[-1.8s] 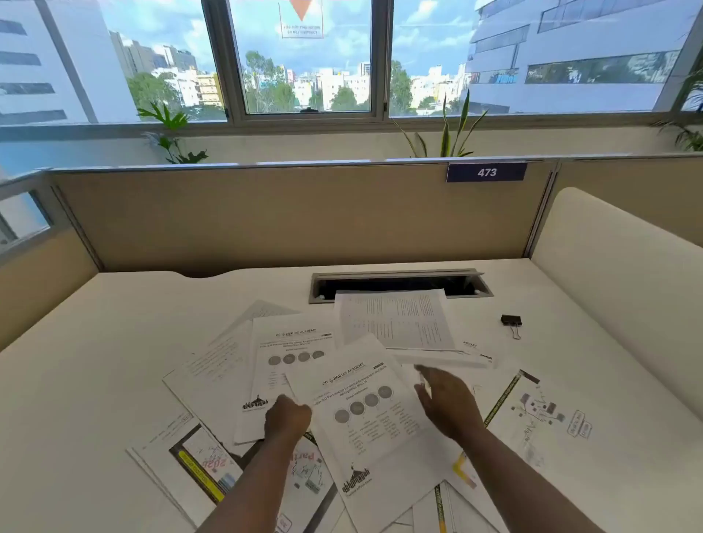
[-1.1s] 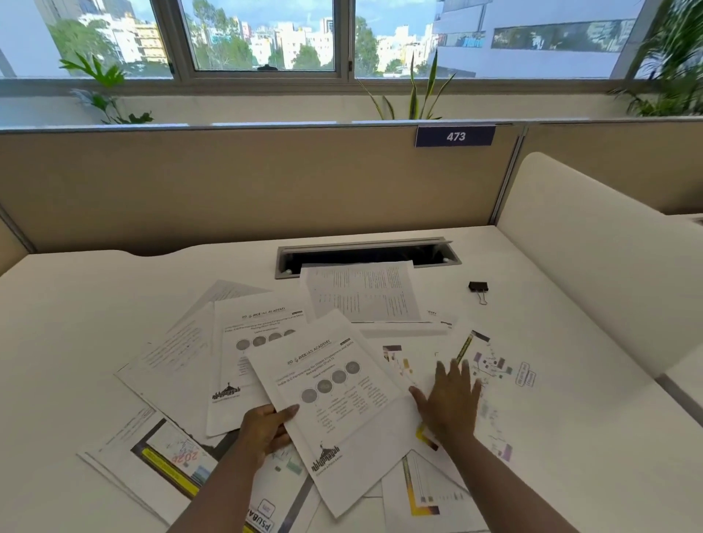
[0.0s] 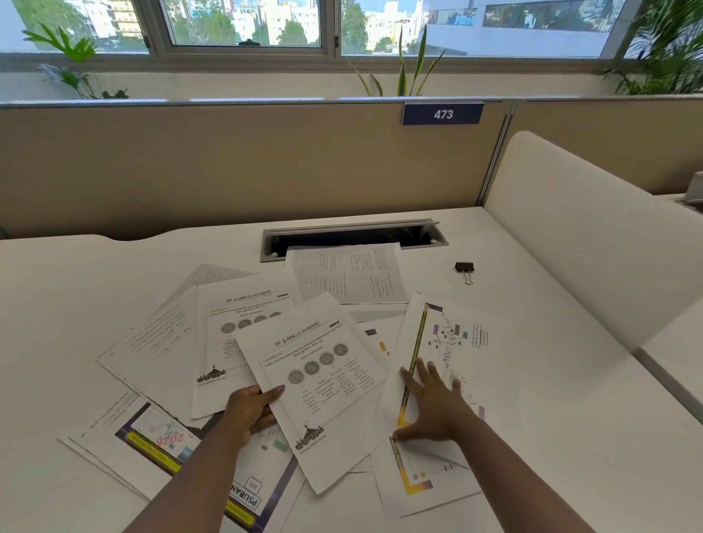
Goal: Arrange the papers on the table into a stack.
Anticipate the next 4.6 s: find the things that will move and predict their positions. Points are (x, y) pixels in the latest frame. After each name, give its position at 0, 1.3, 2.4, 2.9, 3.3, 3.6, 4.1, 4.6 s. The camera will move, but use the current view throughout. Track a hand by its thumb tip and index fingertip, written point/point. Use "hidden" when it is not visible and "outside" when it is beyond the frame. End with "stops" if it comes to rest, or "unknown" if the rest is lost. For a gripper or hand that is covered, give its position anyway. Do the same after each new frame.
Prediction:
stack of printed papers: (315, 387) (324, 394) (326, 397) (320, 411) (331, 398) stops
chart sheet with yellow stripe: (456, 374) (336, 378) (329, 387) (294, 386) hidden hidden hidden hidden
chart sheet with yellow stripe and green box: (423, 478) (423, 478) (439, 323) (361, 331) (330, 394) stops
two-column text sheet: hidden hidden (429, 425) (429, 425) (429, 425) (429, 425) (413, 362) (426, 307)
left hand: (285, 392)/(284, 392) (281, 388)/(280, 394) (280, 395)/(280, 394) (261, 368)/(274, 388) (284, 391)/(280, 394) stops
right hand: (388, 440)/(405, 364) (317, 458)/(310, 392) (471, 262)/(472, 263) (417, 292)/(409, 290) (384, 345)/(375, 346) (409, 359)/(447, 348) (454, 348)/(458, 343) (474, 264)/(472, 260)

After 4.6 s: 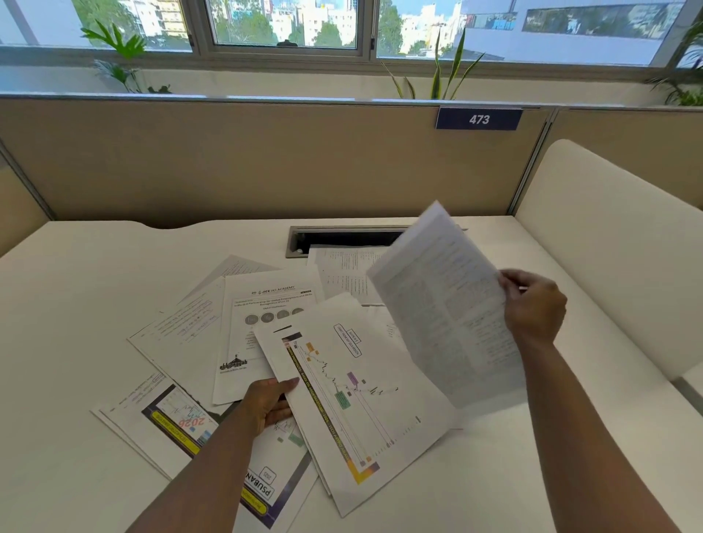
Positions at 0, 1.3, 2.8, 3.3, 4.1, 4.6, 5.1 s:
stack of printed papers: (351, 398) (359, 402) (358, 413) (356, 400) stops
two-column text sheet: (456, 313) (356, 394) (333, 435) hidden hidden hidden hidden
cover sheet with four circles: hidden (421, 345) (366, 361) (349, 390) (348, 390) (348, 390) hidden
two-column text sheet: hidden hidden hidden (413, 346) (445, 350) (465, 252) (358, 370)
left hand: (299, 386)/(299, 387) (299, 380)/(299, 386) (282, 361)/(293, 381) (301, 383)/(299, 387) (300, 383)/(298, 387) (301, 384)/(299, 387) (289, 348)/(296, 372)
right hand: (505, 274)/(503, 269) (441, 357)/(476, 362) (426, 349)/(427, 359) (443, 365)/(468, 368) (499, 348)/(498, 346) (526, 254)/(522, 254) (405, 365)/(413, 363)

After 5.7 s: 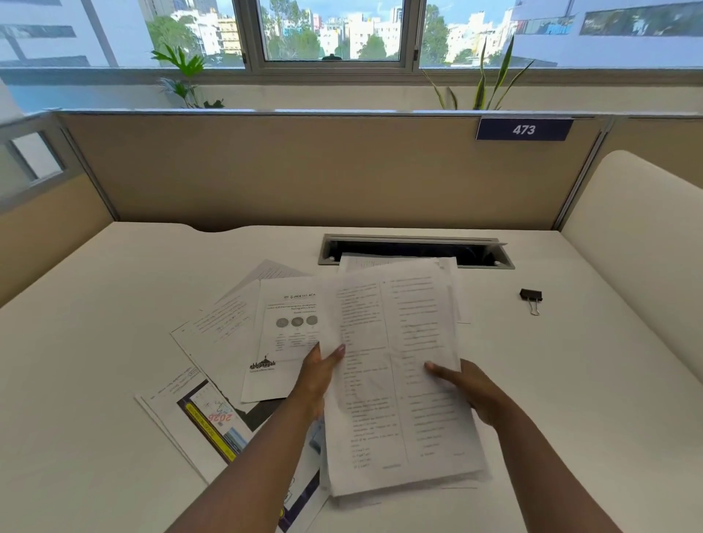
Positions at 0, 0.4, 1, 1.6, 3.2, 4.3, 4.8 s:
stack of printed papers: (398, 379) (412, 382) (413, 383) (412, 384) stops
two-column text sheet: (395, 374) (412, 369) (413, 375) (415, 379) hidden hidden hidden
cover sheet with four circles: (291, 333) (291, 333) (306, 328) (333, 263) (403, 358) (406, 360) hidden
handwritten sheet with black band: (220, 341) (220, 341) (220, 341) (220, 341) (250, 342) (325, 282) (403, 359)
left hand: (346, 347)/(346, 338) (337, 365)/(326, 356) (280, 372)/(247, 364) (274, 292)/(268, 289) (256, 363)/(208, 385) (288, 271)/(296, 263) (355, 366)/(356, 365)
right hand: (424, 365)/(423, 360) (442, 378)/(450, 376) (444, 380)/(450, 377) (444, 381)/(449, 377) (445, 382)/(451, 378) (444, 382)/(449, 379) (454, 351)/(459, 371)

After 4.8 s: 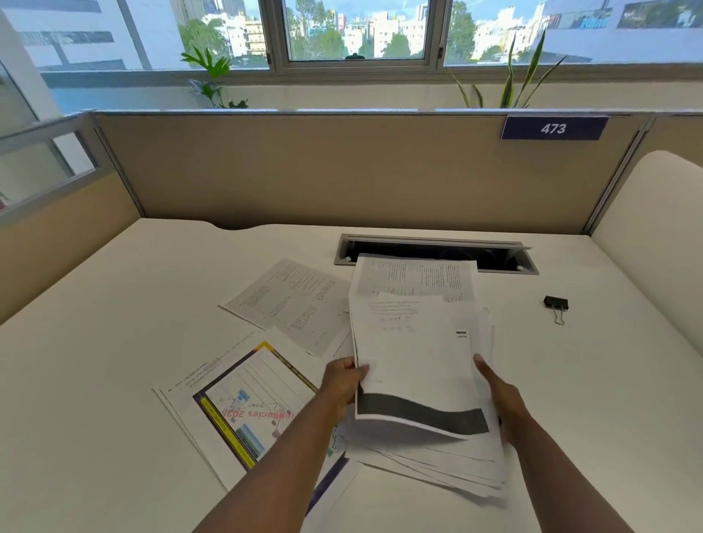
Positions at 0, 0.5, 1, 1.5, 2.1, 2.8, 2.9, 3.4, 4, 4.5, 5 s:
stack of printed papers: (426, 396) (425, 392) (426, 392) (425, 393) (441, 404) (431, 393) (429, 392) (422, 389) (423, 389) (445, 414) (410, 397)
handwritten sheet with black band: (417, 365) (417, 365) (418, 367) (418, 368) (452, 365) hidden hidden hidden hidden hidden hidden
purple-bordered PSUBANK chart sheet: (269, 415) (269, 415) (278, 422) (281, 395) (351, 329) (418, 385) (424, 383) (424, 374) (420, 374) (455, 418) hidden
picture worksheet: hidden hidden hidden hidden hidden (295, 370) (295, 370) (295, 370) (305, 350) (377, 352) (414, 386)
left hand: (368, 370)/(369, 368) (252, 398)/(235, 406) (229, 412)/(219, 421) (236, 336)/(225, 352) (294, 266)/(285, 284) (365, 341)/(357, 354) (370, 346)/(360, 352) (286, 365)/(246, 364) (279, 332)/(265, 326) (346, 313)/(337, 320) (372, 375)/(357, 375)
right hand: (471, 359)/(476, 379) (459, 390)/(468, 389) (460, 391)/(469, 390) (461, 389)/(469, 387) (463, 391)/(469, 389) (457, 378)/(465, 387) (455, 390)/(464, 391) (466, 383)/(469, 390) (464, 382)/(468, 390) (470, 397)/(466, 389) (447, 393)/(449, 384)

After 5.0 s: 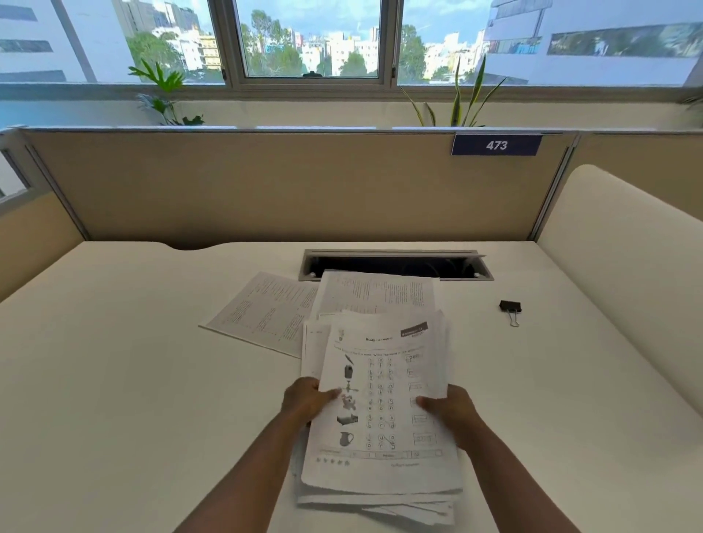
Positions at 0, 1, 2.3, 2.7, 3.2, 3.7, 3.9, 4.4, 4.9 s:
stack of printed papers: (379, 412) (386, 302) (328, 403) (325, 406) (326, 404) (324, 401) (325, 401) (323, 407) (325, 408)
picture worksheet: (381, 401) (380, 318) (329, 395) (326, 397) (326, 394) (325, 393) (325, 392) (295, 417) (269, 416)
two-column question sheet: (378, 297) (378, 297) (378, 297) (366, 280) (382, 282) (392, 250) (362, 248) (334, 342) (317, 370)
left hand: (340, 394)/(326, 394) (351, 307)/(336, 285) (290, 374)/(291, 377) (287, 378)/(281, 387) (287, 377)/(282, 385) (287, 377)/(284, 384) (286, 378)/(287, 382) (291, 356)/(285, 373) (293, 375)/(282, 374)
right hand: (414, 405)/(416, 395) (412, 335)/(425, 318) (403, 348)/(412, 336) (406, 347)/(407, 325) (433, 392)/(425, 374) (440, 345)/(429, 331) (412, 353)/(401, 341) (308, 451)/(309, 433) (371, 358)/(395, 346)

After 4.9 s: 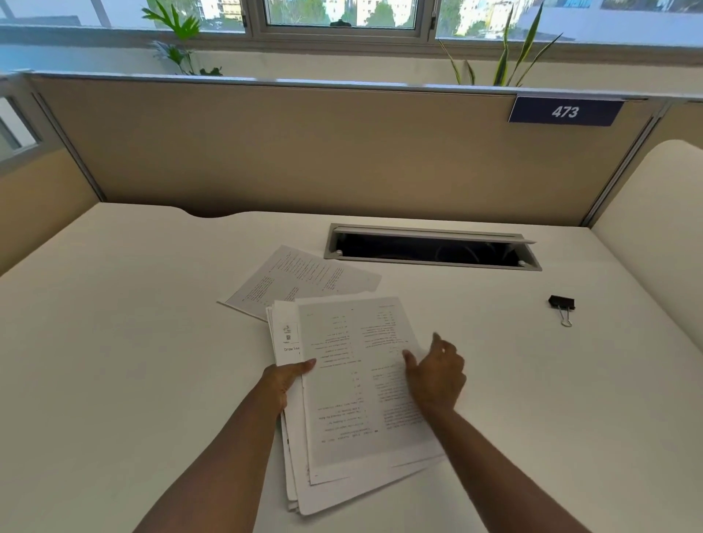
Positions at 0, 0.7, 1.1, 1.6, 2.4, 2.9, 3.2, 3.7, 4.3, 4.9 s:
stack of printed papers: (351, 401) (357, 409) (354, 409) (354, 409) (356, 417) (349, 406) (354, 407) (381, 384) (451, 374) (446, 370)
picture worksheet: (294, 412) hidden hidden hidden (352, 423) (300, 412) hidden hidden hidden hidden
two-column question sheet: (362, 385) (377, 357) (372, 348) (364, 350) (418, 329) (368, 389) (362, 404) (380, 382) (451, 373) (446, 369)
greyish printed text sheet: (297, 284) (297, 284) (297, 284) (297, 284) (297, 284) (297, 284) (297, 284) (297, 284) (297, 284) (334, 278)
left hand: (319, 364)/(306, 360) (291, 332)/(296, 357) (286, 335)/(293, 356) (293, 340)/(293, 356) (278, 337)/(302, 349) (283, 328)/(306, 340) (297, 327)/(315, 340) (333, 343)/(332, 339) (367, 339)/(327, 307) (316, 317)/(310, 318)
right hand: (406, 353)/(433, 341) (431, 345)/(429, 342) (426, 337)/(423, 334) (419, 339)/(418, 337) (402, 255)/(396, 263) (311, 359)/(301, 358) (304, 380)/(293, 380) (401, 334)/(412, 335) (481, 354)/(487, 356) (478, 351)/(485, 356)

